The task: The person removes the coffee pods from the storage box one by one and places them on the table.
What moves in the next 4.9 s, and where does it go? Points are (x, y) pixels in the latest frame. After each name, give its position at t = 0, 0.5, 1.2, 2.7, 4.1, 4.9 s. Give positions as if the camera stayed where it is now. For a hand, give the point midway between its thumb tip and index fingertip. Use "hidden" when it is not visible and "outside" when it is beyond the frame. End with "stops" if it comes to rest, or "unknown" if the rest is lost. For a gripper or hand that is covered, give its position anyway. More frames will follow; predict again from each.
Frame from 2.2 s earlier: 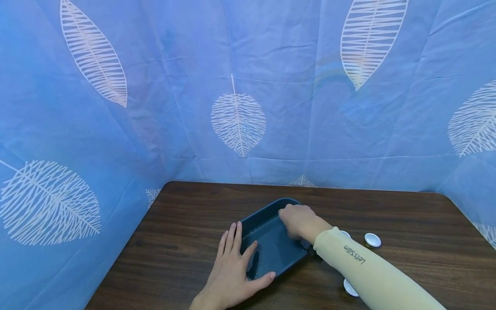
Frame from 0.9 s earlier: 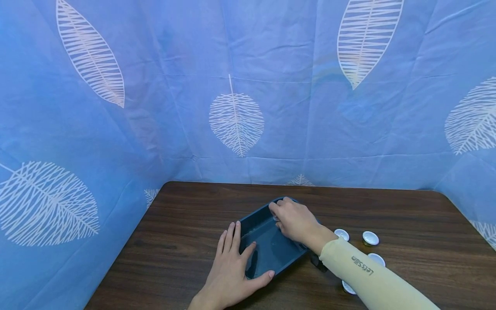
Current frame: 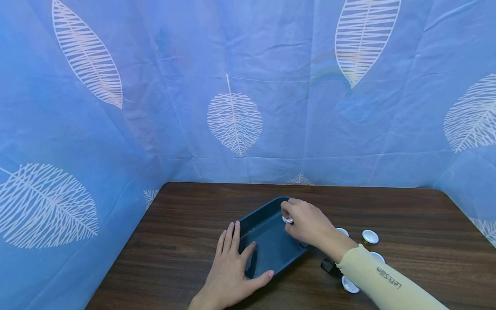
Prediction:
foil-lidded coffee pod: (288, 220) (298, 221) (313, 226) (330, 236) (355, 256) (368, 267)
right hand: (292, 222) (301, 225) (314, 231) (330, 243) (355, 261) (369, 276)

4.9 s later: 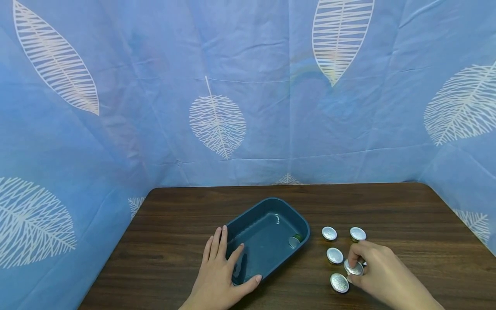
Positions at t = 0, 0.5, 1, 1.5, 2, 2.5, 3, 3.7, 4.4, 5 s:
foil-lidded coffee pod: (354, 268) (361, 275) (369, 286) (372, 289) (371, 289) (373, 287) (369, 291) stops
right hand: (356, 276) (365, 285) (374, 297) (377, 299) (378, 299) (379, 294) (363, 281) (306, 253) (284, 241) (278, 245)

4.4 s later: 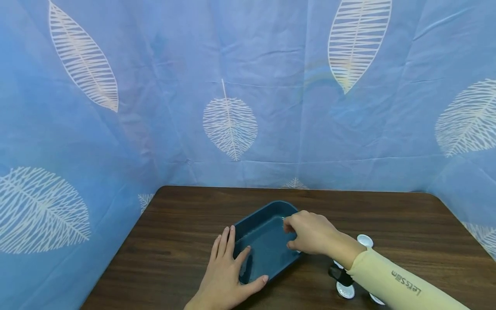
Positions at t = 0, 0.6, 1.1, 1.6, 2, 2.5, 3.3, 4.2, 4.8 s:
foil-lidded coffee pod: hidden hidden hidden hidden hidden hidden (286, 243) (287, 241) (292, 222)
right hand: (291, 243) (285, 247) (286, 255) (290, 252) (292, 244) (295, 241) (290, 247) (291, 244) (295, 227)

